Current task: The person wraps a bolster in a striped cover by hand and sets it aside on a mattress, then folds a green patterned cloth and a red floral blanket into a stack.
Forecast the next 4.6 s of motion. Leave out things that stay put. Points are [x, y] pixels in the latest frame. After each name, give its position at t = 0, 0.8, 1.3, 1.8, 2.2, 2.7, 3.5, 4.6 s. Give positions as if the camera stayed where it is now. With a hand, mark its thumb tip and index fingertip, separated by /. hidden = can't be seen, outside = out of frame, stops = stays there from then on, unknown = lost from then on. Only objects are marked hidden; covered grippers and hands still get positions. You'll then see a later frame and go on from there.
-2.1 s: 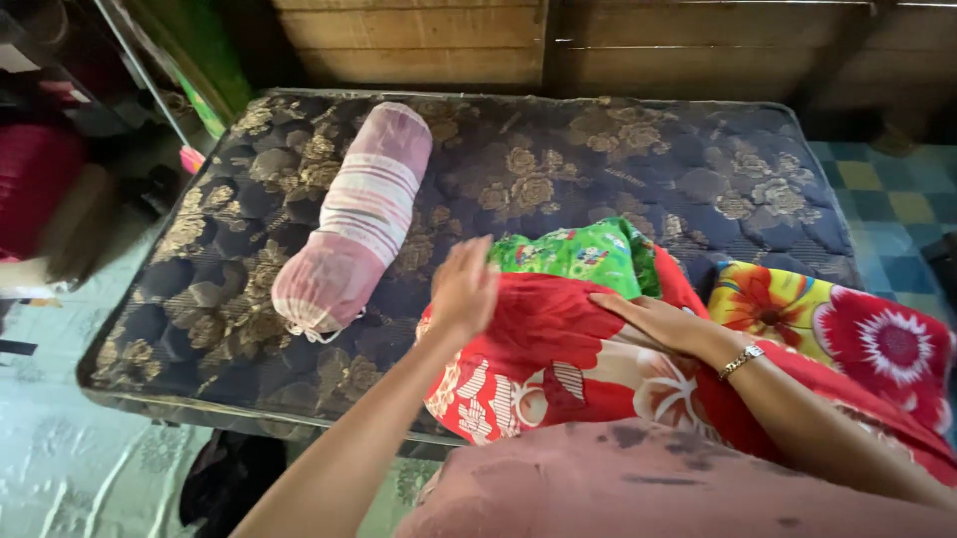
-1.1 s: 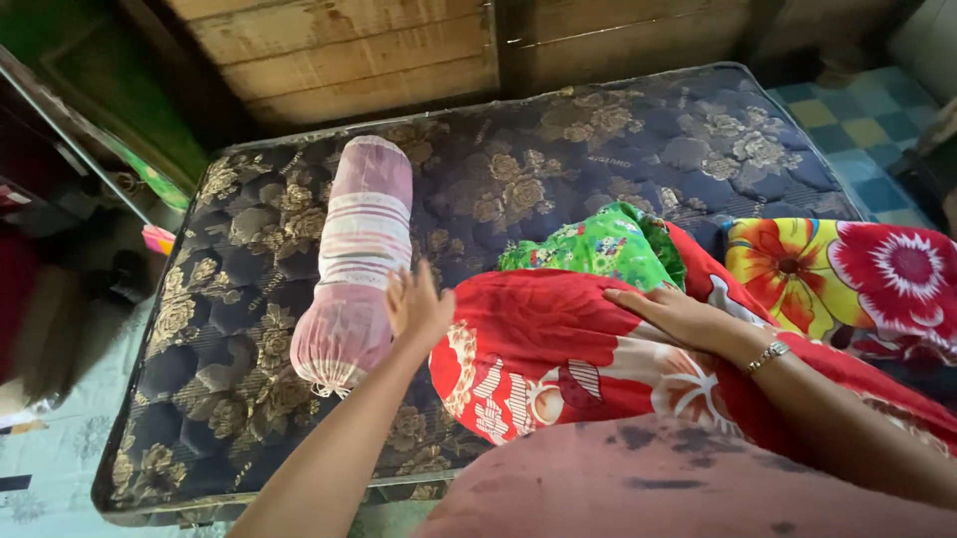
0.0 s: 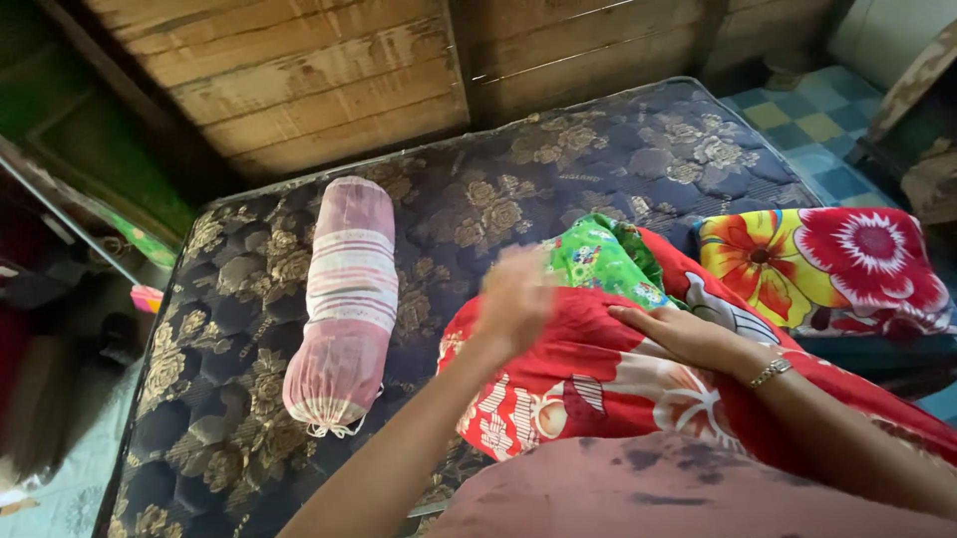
red floral blanket bundle: [650, 381] [713, 341] [775, 325] [750, 322] [740, 328] [657, 342] [648, 356] [761, 314]
left hand: [550, 283]/[547, 258] [486, 346]/[464, 338] [765, 256]/[744, 238] [534, 354]/[507, 344] [730, 268]/[715, 234] [495, 345]/[481, 329] [537, 298]/[543, 281] [594, 316]/[575, 299]
right hand: [642, 330]/[614, 313] [677, 282]/[682, 294] [713, 287]/[695, 287] [721, 260]/[738, 281] [686, 281]/[693, 291] [625, 280]/[645, 302] [630, 306]/[606, 302] [724, 258]/[727, 275]

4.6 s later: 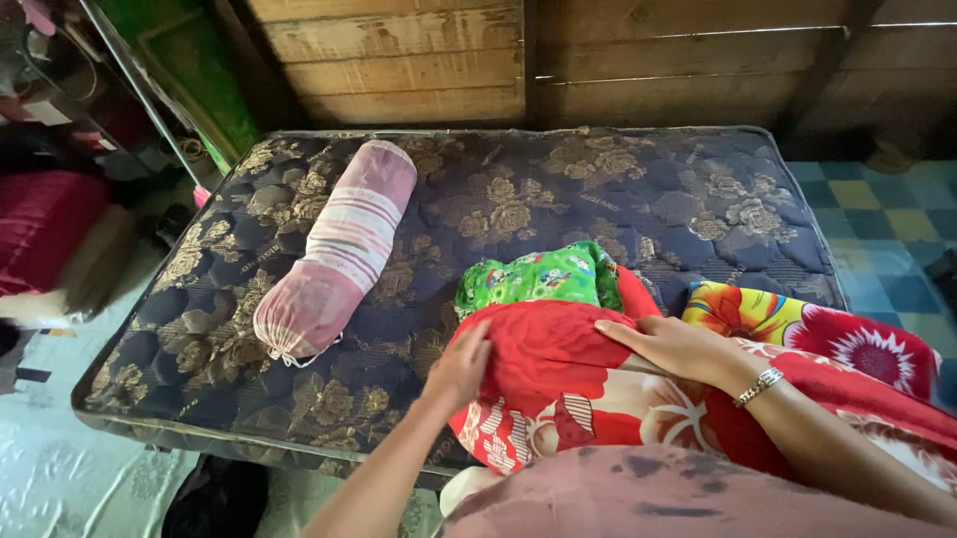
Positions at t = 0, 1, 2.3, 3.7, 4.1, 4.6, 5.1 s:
red floral blanket bundle: [640, 393] [592, 392] [512, 388] [509, 396] [512, 398] stops
left hand: [487, 342]/[486, 322] [440, 331]/[440, 315] [392, 294]/[395, 269] [463, 313]/[487, 296] [453, 307]/[476, 303] [438, 306]/[459, 302] [442, 307]/[462, 303]
right hand: [609, 326]/[629, 345] [571, 326]/[588, 341] [501, 323]/[530, 353] [531, 357]/[502, 329] [532, 355]/[500, 331] [519, 348]/[497, 331] [537, 355]/[501, 330]

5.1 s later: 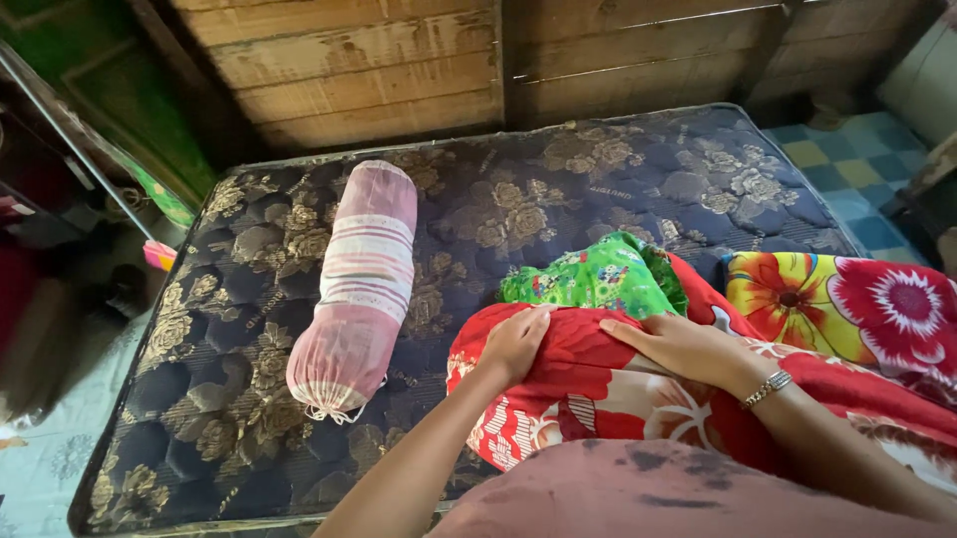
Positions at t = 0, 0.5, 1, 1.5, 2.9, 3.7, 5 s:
red floral blanket bundle: [646, 392] [648, 391] [649, 393] [649, 394] [656, 398] [655, 403] [717, 379]
left hand: [544, 316]/[553, 308] [544, 317]/[553, 310] [547, 318]/[555, 311] [548, 318]/[556, 312] [550, 325]/[560, 309] [627, 327]/[635, 304] [612, 315]/[609, 302]
right hand: [649, 347]/[603, 328] [647, 347]/[603, 330] [659, 351]/[609, 329] [659, 351]/[610, 329] [656, 354]/[614, 333] [652, 359]/[636, 339] [680, 319]/[706, 344]

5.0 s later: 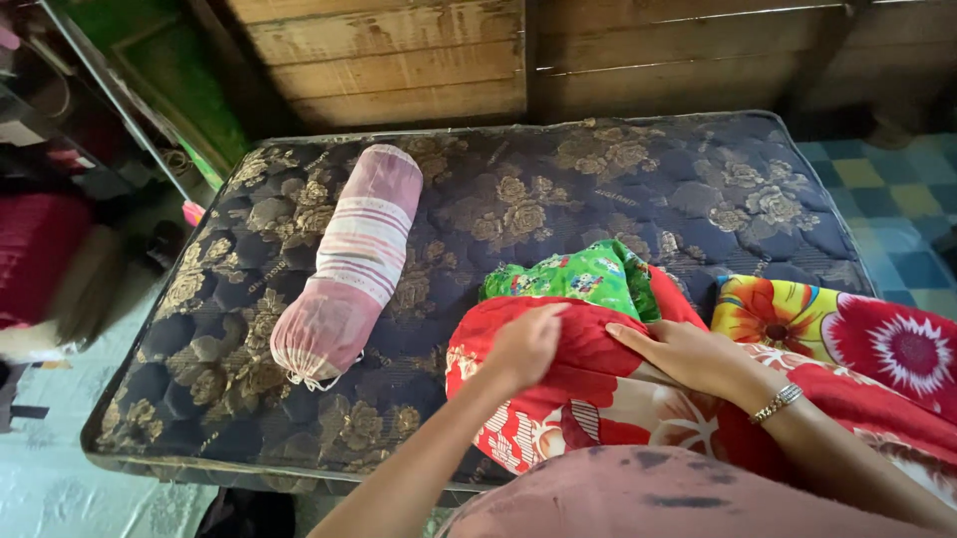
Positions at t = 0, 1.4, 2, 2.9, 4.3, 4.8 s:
red floral blanket bundle: [652, 398] [547, 409] [520, 421] [509, 431] [540, 437] [520, 438]
left hand: [557, 321]/[562, 308] [461, 318]/[475, 306] [453, 342]/[475, 324] [465, 345]/[489, 334] [444, 305]/[454, 292] [470, 355]/[489, 320]
right hand: [623, 333]/[654, 361] [529, 349]/[547, 359] [543, 383]/[519, 356] [515, 370]/[536, 390] [498, 364]/[539, 403] [515, 376]/[547, 394]

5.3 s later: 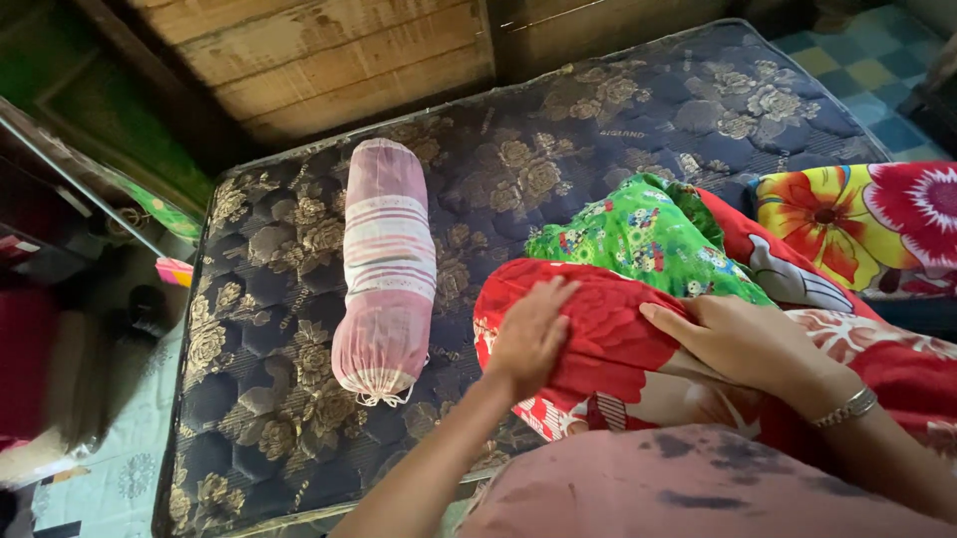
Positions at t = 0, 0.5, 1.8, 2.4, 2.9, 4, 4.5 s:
red floral blanket bundle: [691, 383] [692, 381] [688, 376] [685, 370] [728, 352] [815, 316] [861, 306]
left hand: [567, 320]/[572, 281] [520, 306]/[508, 275] [541, 306]/[542, 279] [611, 306]/[610, 291] [557, 303]/[553, 272] [588, 286]/[564, 270] [814, 252]/[789, 222]
right hand: [657, 323]/[672, 331] [664, 322]/[668, 321] [654, 321]/[657, 322] [650, 307]/[682, 329] [678, 300]/[694, 310] [762, 269]/[800, 275] [784, 262]/[779, 263]

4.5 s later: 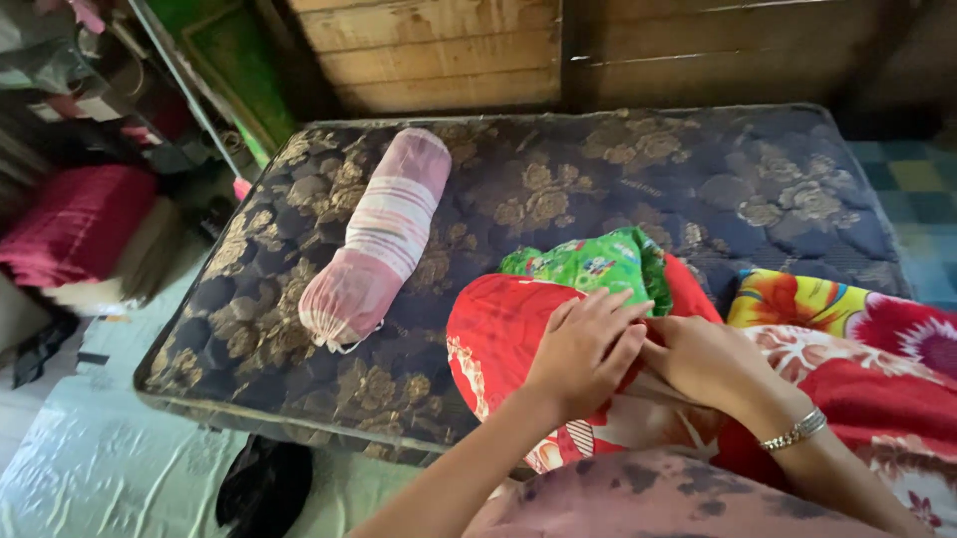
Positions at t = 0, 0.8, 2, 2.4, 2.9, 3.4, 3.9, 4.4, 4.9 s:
red floral blanket bundle: [676, 400] [693, 399] [639, 396] [593, 406] [591, 375] [563, 388] [573, 413] [660, 423] [744, 429]
left hand: [631, 333]/[637, 302] [543, 286]/[540, 269] [583, 347]/[598, 302] [485, 320]/[500, 287] [466, 285]/[477, 247] [507, 226]/[536, 226] [514, 267]/[536, 274] [614, 283]/[641, 265] [530, 324]/[530, 317]
right hand: [635, 339]/[648, 342] [646, 332]/[690, 363] [619, 344]/[618, 333] [564, 347]/[601, 367] [608, 302]/[612, 292] [556, 248]/[599, 278] [496, 318]/[512, 283] [599, 330]/[614, 314] [685, 339]/[664, 293]

